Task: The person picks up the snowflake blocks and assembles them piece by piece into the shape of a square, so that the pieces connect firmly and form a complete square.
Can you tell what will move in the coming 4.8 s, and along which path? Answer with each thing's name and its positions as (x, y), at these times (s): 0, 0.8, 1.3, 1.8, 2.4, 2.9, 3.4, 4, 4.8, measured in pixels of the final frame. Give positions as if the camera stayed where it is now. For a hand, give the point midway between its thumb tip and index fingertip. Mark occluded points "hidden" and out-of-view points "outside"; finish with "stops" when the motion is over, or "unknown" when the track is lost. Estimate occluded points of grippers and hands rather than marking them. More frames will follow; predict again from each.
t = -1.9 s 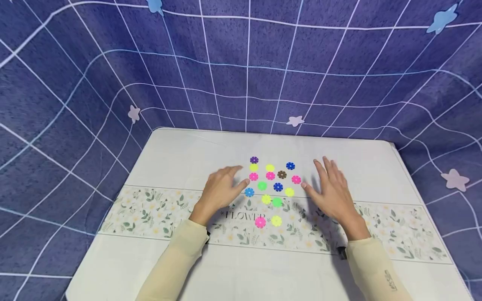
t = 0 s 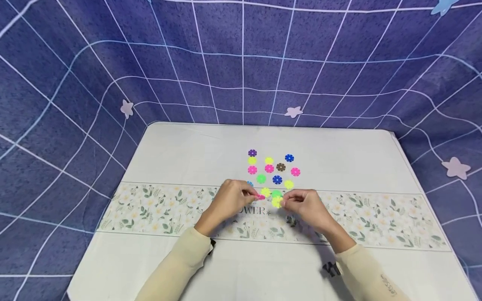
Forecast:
pink snowflake block: (260, 197) (264, 191) (266, 191) (260, 190) (250, 187) (250, 187) (252, 185) (253, 189) (255, 190)
yellow snowflake block: (277, 201) (277, 191) (276, 191) (270, 190) (260, 187) (260, 188) (263, 186) (263, 190) (265, 191)
green snowflake block: (276, 194) (276, 194) (276, 194) (276, 194) (275, 194) (277, 195) (280, 185) (276, 190) (276, 191)
left hand: (253, 198) (259, 191) (261, 192) (254, 192) (245, 188) (245, 189) (247, 188) (249, 191) (251, 193)
right hand: (277, 203) (278, 192) (277, 192) (274, 187) (272, 195) (275, 195) (280, 189) (276, 194) (276, 194)

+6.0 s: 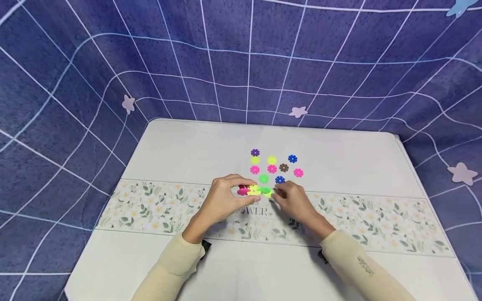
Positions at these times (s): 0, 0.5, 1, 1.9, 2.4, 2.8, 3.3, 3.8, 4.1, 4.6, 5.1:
pink snowflake block: (242, 191) (246, 191) (249, 189) (257, 193) (257, 194) (258, 195) (257, 196) (257, 195) (257, 196) (255, 197) (246, 197)
yellow snowflake block: (254, 191) (257, 190) (259, 189) (268, 194) (268, 196) (268, 196) (267, 198) (267, 197) (266, 197) (265, 199) (255, 204)
green snowflake block: (265, 191) (268, 191) (270, 189) (279, 196) (277, 197) (278, 198) (276, 200) (277, 199) (276, 199) (274, 200) (265, 204)
yellow snowflake block: (269, 195) (274, 194) (279, 193) (290, 199) (289, 199) (287, 199) (287, 202) (287, 201) (286, 201) (284, 202) (274, 205)
left hand: (253, 192) (256, 193) (259, 190) (267, 196) (267, 198) (266, 198) (266, 200) (267, 198) (266, 199) (267, 200) (269, 206)
right hand: (268, 191) (264, 194) (280, 193) (290, 201) unknown

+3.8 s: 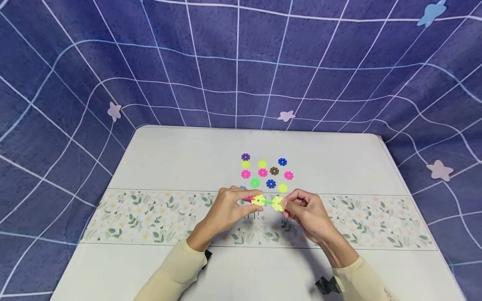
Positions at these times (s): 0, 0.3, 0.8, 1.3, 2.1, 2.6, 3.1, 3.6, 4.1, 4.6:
pink snowflake block: (249, 198) (248, 199) (246, 200) (238, 201) (224, 202) (227, 201) (226, 200) (228, 195) (229, 198) (229, 199)
yellow snowflake block: (258, 200) (258, 200) (257, 202) (246, 207) (230, 203) (232, 202) (232, 202) (233, 198) (235, 201) (235, 201)
green snowflake block: (268, 201) (268, 202) (266, 203) (256, 207) (239, 203) (242, 202) stops
yellow snowflake block: (278, 203) (277, 203) (276, 204) (265, 208) (249, 202) (251, 202) (251, 200) (254, 195) (255, 199) (255, 200)
yellow snowflake block: (282, 188) (282, 188) (282, 188) (282, 188) (282, 187) (282, 190) (278, 195) (267, 196) (264, 198) (262, 198)
left hand: (258, 201) (258, 202) (258, 203) (261, 208) (244, 203) (247, 202) stops
right hand: (278, 203) (277, 204) (275, 204) (264, 208) (279, 188) (279, 191) (275, 193) (267, 197) (263, 200) (259, 201)

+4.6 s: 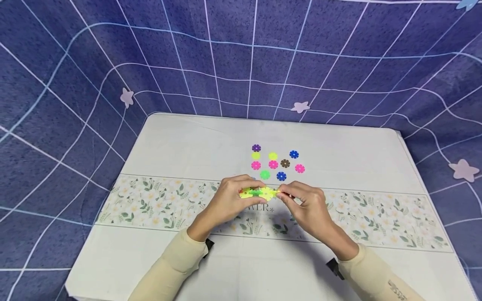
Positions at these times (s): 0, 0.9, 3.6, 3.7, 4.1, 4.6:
pink snowflake block: (241, 191) hidden (238, 205) stops
yellow snowflake block: (246, 194) hidden (250, 200) (250, 201) (253, 206) (253, 211)
green snowflake block: (256, 193) (236, 194) (250, 191) (251, 192) (253, 196) (253, 201)
yellow snowflake block: (267, 193) hidden (250, 183) (250, 184) (253, 188) (252, 192)
yellow snowflake block: (274, 192) (256, 191) (250, 175) (251, 176) (252, 178) (253, 182)
light blue snowflake block: (252, 180) (252, 180) (268, 176) (268, 177) (267, 180) (265, 183)
left hand: (260, 194) (249, 193) (242, 178) unknown
right hand: (271, 195) (254, 192) (269, 177) (269, 178) (268, 181) (265, 187)

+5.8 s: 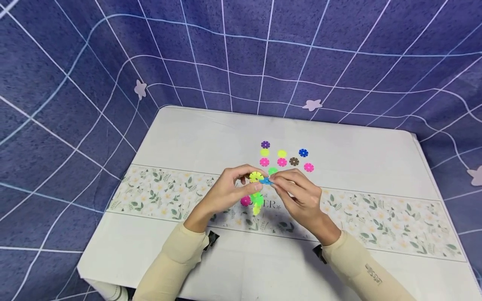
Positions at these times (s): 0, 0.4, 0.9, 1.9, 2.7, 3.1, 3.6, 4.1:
pink snowflake block: (246, 201) (246, 201) (246, 201) (267, 188) (282, 182) (280, 182) (277, 181) (275, 181)
yellow snowflake block: (257, 209) (254, 205) (242, 196) (243, 196) hidden hidden hidden hidden
green snowflake block: (258, 200) (255, 196) (242, 190) (244, 190) hidden hidden (253, 185) hidden
yellow snowflake block: (256, 177) (251, 177) (238, 171) (240, 173) (259, 178) (260, 178) (255, 179) (251, 179)
light blue snowflake block: (266, 181) (262, 180) (250, 173) (252, 174) (269, 181) (270, 180) (266, 181) (263, 180)
left hand: (258, 181) (258, 182) (246, 175) (248, 175) (266, 182) (267, 182) (265, 183) (262, 182)
right hand: (266, 184) (264, 181) (248, 195) (263, 190) (280, 185) unknown

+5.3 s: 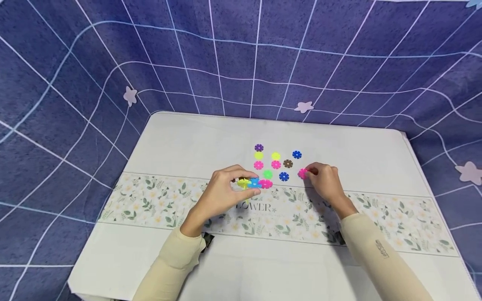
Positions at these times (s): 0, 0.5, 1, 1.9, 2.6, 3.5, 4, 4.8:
pink snowflake block: (266, 184) (270, 184) (271, 186) (270, 189) (265, 192) (253, 188) (252, 187) (254, 181)
yellow snowflake block: (243, 182) (247, 181) (249, 183) (249, 188) (247, 190) (235, 188) (234, 186) (236, 182)
light blue snowflake block: (255, 183) (259, 182) (260, 184) (260, 187) (255, 191) (243, 189) (241, 187) (243, 182)
pink snowflake block: (303, 173) (292, 184) (283, 190) (279, 192) (275, 194) (264, 189) (262, 187) (265, 182)
left hand: (254, 186) (257, 185) (258, 186) (259, 189) (268, 196) (256, 190) (255, 189) (257, 182)
right hand: (301, 171) (289, 184) (282, 190) (278, 191) (272, 194) (281, 176) (280, 177) (280, 185)

